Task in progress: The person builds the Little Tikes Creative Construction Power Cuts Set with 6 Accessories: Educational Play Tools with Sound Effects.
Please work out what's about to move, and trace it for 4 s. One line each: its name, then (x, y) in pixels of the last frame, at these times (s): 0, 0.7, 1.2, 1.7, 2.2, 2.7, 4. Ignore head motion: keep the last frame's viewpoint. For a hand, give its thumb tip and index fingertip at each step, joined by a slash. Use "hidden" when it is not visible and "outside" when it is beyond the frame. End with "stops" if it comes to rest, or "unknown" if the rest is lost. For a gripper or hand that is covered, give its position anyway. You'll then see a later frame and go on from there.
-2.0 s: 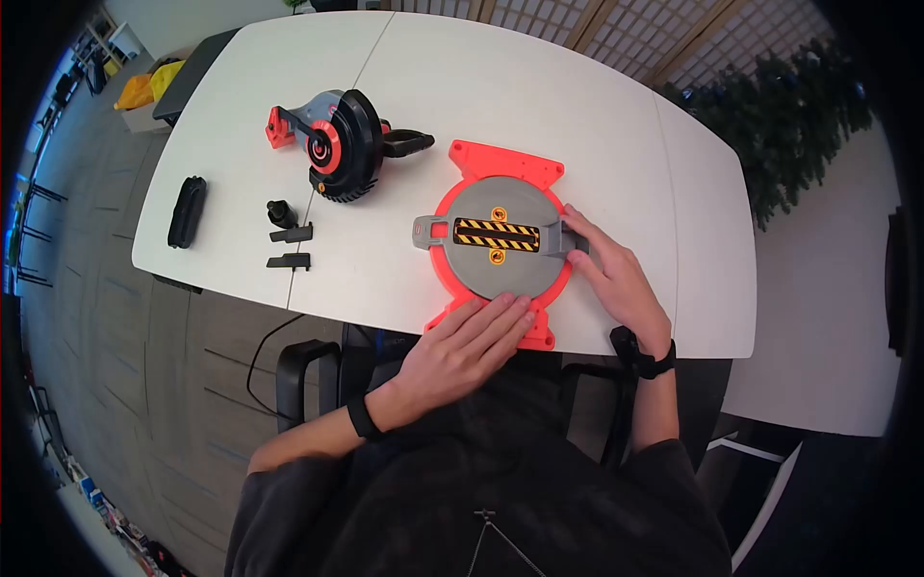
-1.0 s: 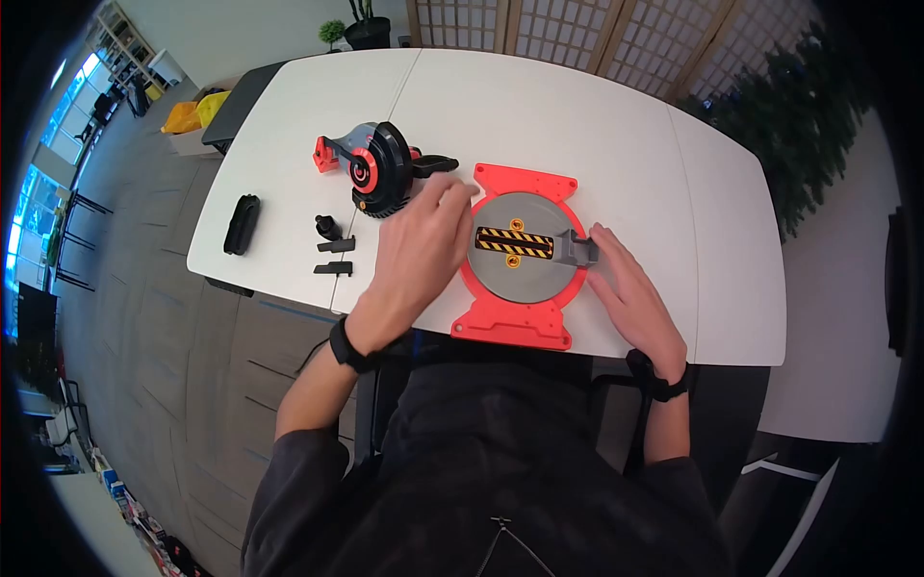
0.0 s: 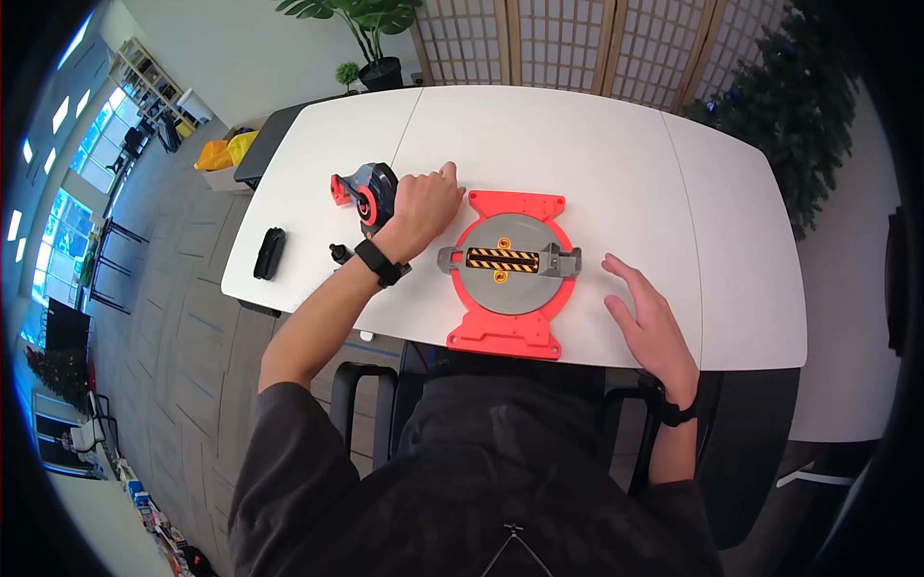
black and red saw head with handle: (375, 198) (367, 195) (381, 161) (405, 162) (407, 189) (489, 258) (522, 245)
left hand: (461, 191)/(442, 184) (409, 117)/(395, 121) (395, 65)/(393, 94) (418, 50)/(416, 79) (440, 67)/(426, 90) (539, 132)/(536, 129) (499, 168)/(502, 126)
right hand: (610, 298)/(609, 259) (611, 298)/(610, 259) (615, 300)/(613, 264) (612, 303)/(610, 266) (612, 306)/(610, 268) (564, 310)/(575, 251) (597, 278)/(573, 264)

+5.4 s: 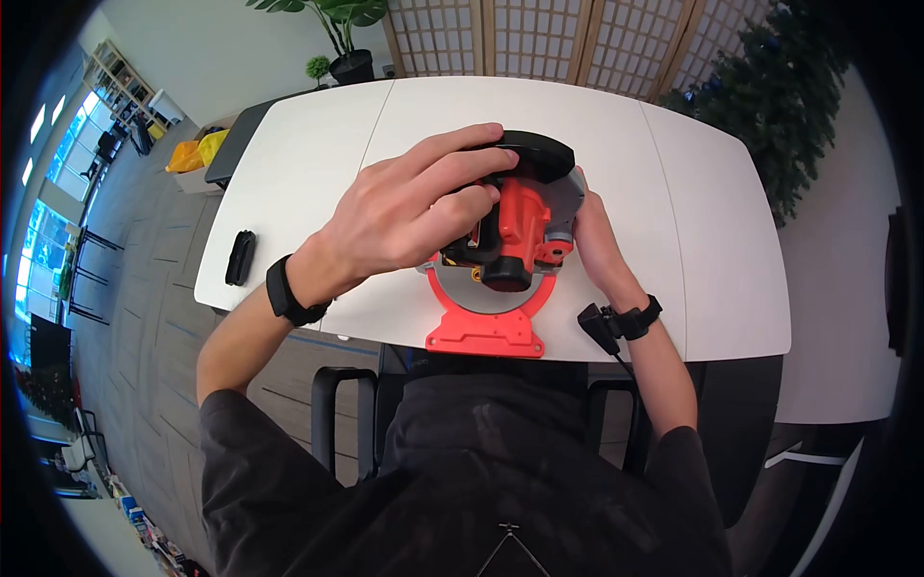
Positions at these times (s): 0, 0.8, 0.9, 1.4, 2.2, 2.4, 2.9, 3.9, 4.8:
black and red saw head with handle: (514, 213) (526, 223) (525, 226) (508, 228) (503, 231) (499, 238) (504, 241) (476, 255) (417, 257)
left hand: (477, 194)/(476, 188) (479, 221)/(478, 211) (478, 224)/(474, 215) (472, 229)/(462, 221) (472, 228)/(464, 227) (462, 229)/(459, 231) (471, 237)/(459, 231) (430, 251)/(439, 229) (394, 297)/(396, 244)
right hand: (576, 168)/(552, 215) (560, 179)/(549, 222) (560, 177)/(550, 223) (562, 176)/(540, 216) (562, 183)/(535, 219) (561, 180)/(544, 223) (559, 181)/(554, 224) (559, 184)/(541, 226) (581, 284)/(569, 272)

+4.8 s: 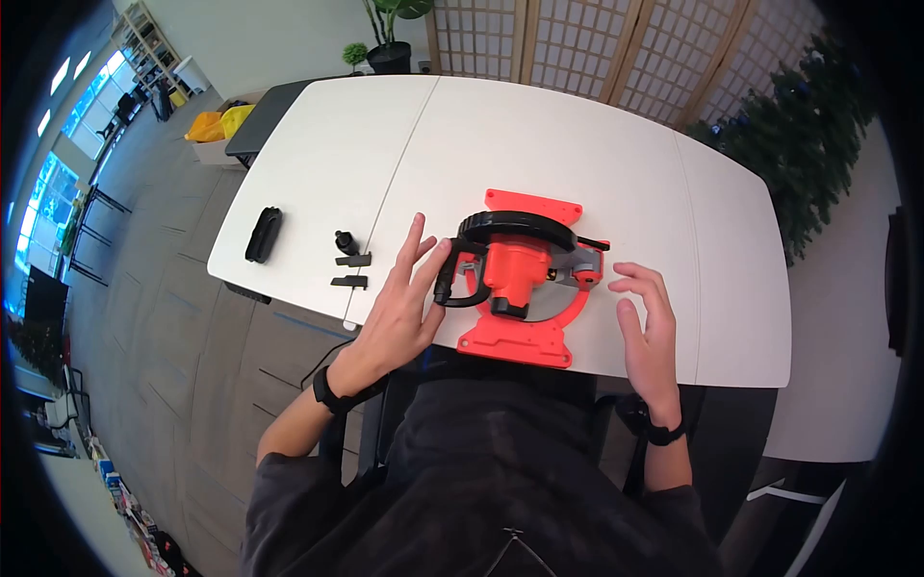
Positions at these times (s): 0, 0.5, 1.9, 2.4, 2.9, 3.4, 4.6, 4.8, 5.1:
flat black fence piece: (351, 281) (351, 281) (350, 283) (358, 283) (440, 308) (504, 311) (535, 326) stops
left hand: (435, 296)/(449, 242) (426, 319)/(440, 302) (338, 290)/(331, 277) (348, 295)/(338, 292) (426, 311)/(426, 302) (495, 309)/(491, 302) (520, 341)/(531, 313) stops
right hand: (623, 303)/(613, 290) (579, 353)/(573, 336) (544, 379)/(540, 363) (543, 376)/(540, 362) (555, 364)/(551, 346) (554, 346)/(551, 325) (544, 337)/(547, 330) (540, 339)/(545, 332) (538, 338)/(540, 328)

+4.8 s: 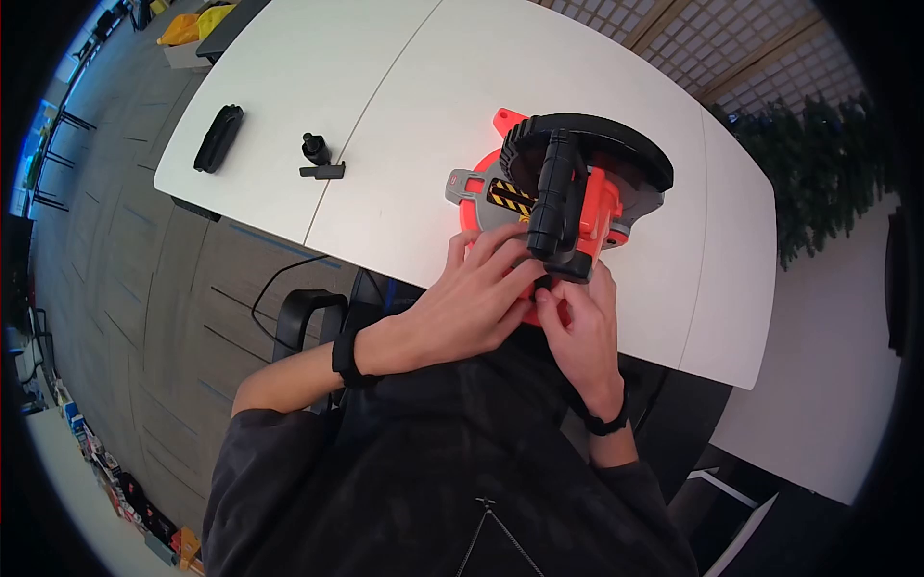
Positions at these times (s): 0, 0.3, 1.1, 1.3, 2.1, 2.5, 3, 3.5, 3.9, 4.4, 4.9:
red saw base with gray turntable: (514, 211) (514, 211) (514, 211) (514, 211) (514, 211) (514, 211) (526, 215) (535, 215) (552, 199) (556, 193) (571, 180)
black and red saw head with handle: (583, 188) (583, 188) (583, 188) (583, 188) (583, 188) (583, 188) (583, 189) (591, 167) (614, 116) (618, 106) (645, 98)
flat black fence piece: (541, 284) (541, 282) (539, 278) (538, 279) (537, 280) (537, 285) (537, 283) (546, 272) (573, 249) (587, 243) (615, 250)
left hand: (521, 301)/(542, 268) (524, 302)/(540, 267) (521, 303)/(542, 259) (523, 300)/(544, 256) (519, 300)/(537, 264) (487, 317)/(527, 263) (475, 312)/(517, 265) (479, 310)/(504, 269) (494, 307)/(528, 245) (508, 306)/(539, 248) (393, 153)/(412, 143)
right hand: (542, 298)/(550, 291) (540, 296)/(545, 285) (540, 289)/(537, 266) (541, 287)/(537, 264) (530, 289)/(540, 272) (547, 305)/(558, 305) (533, 357)/(537, 357) (503, 358)/(494, 329) (547, 318)/(516, 266) (576, 268)/(537, 229) (591, 295)/(554, 245)

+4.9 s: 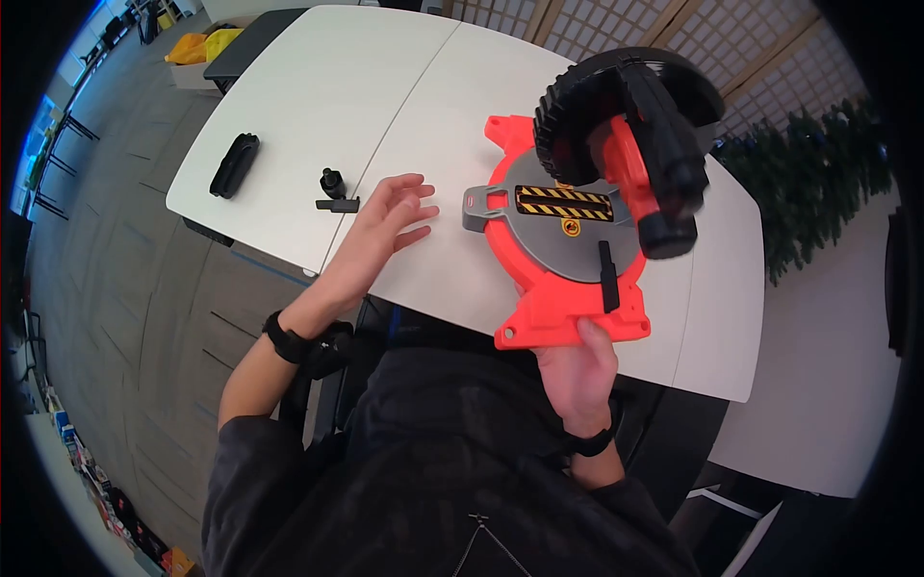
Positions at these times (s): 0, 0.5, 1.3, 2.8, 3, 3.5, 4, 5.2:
red saw base with gray turntable: (569, 216) (532, 281) (539, 274) (535, 278) stops
black and red saw head with handle: (632, 141) (616, 213) (604, 213) (594, 250) (592, 254) (605, 275) stops
flat black fence piece: (608, 277) (608, 318) (609, 271) hidden hidden hidden hidden hidden
black screw knob: (333, 183) (333, 183) (333, 183) (333, 183) (333, 183) (333, 183) (331, 178) (505, 378)
left hand: (411, 192)/(425, 182) (421, 172)/(450, 181) (449, 246)/(446, 219) (455, 283)/(452, 241) (457, 287)/(452, 247) (413, 236)/(413, 195) (336, 190)/(315, 166) (514, 390)/(496, 388)
right hand: (588, 317)/(554, 274) (613, 367)/(581, 326) (637, 315)/(610, 292) (610, 334)/(622, 302) (610, 334)/(619, 298) (622, 349)/(640, 304) (622, 366)/(640, 317) (499, 405)/(501, 412)

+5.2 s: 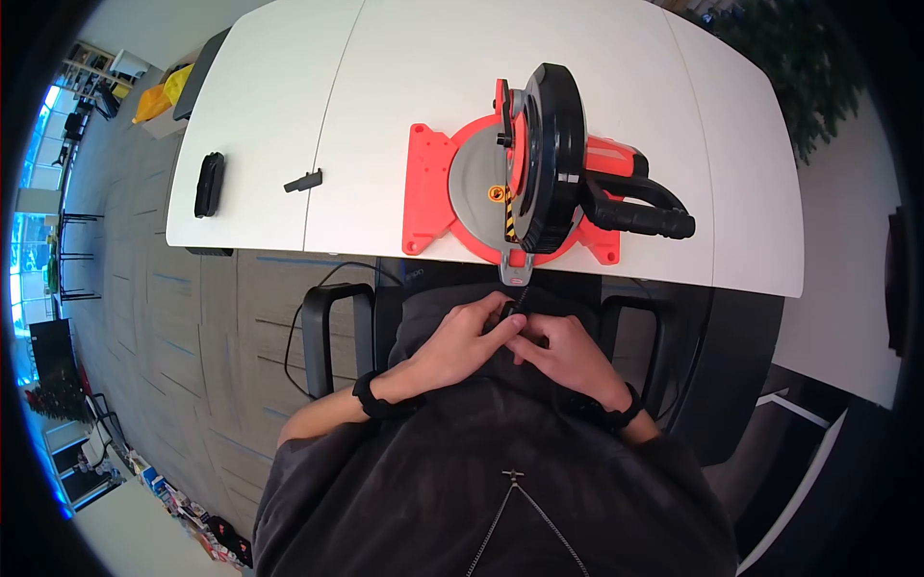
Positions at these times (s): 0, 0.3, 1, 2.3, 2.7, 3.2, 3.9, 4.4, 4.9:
left hand: (521, 319)/(506, 321) (511, 318)/(513, 319) (514, 315)/(524, 310) (516, 306)/(536, 303) (508, 304)/(534, 298) (512, 302)/(533, 296) (511, 303)/(534, 300) (513, 306)/(537, 301) (516, 314)/(534, 307)
right hand: (508, 339)/(516, 346) (512, 334)/(523, 338) (502, 339)/(529, 328) (516, 326)/(506, 333) (513, 328)/(503, 328) (510, 326)/(500, 328) (515, 322)/(501, 335) (519, 317)/(501, 332) (512, 327)/(499, 333)

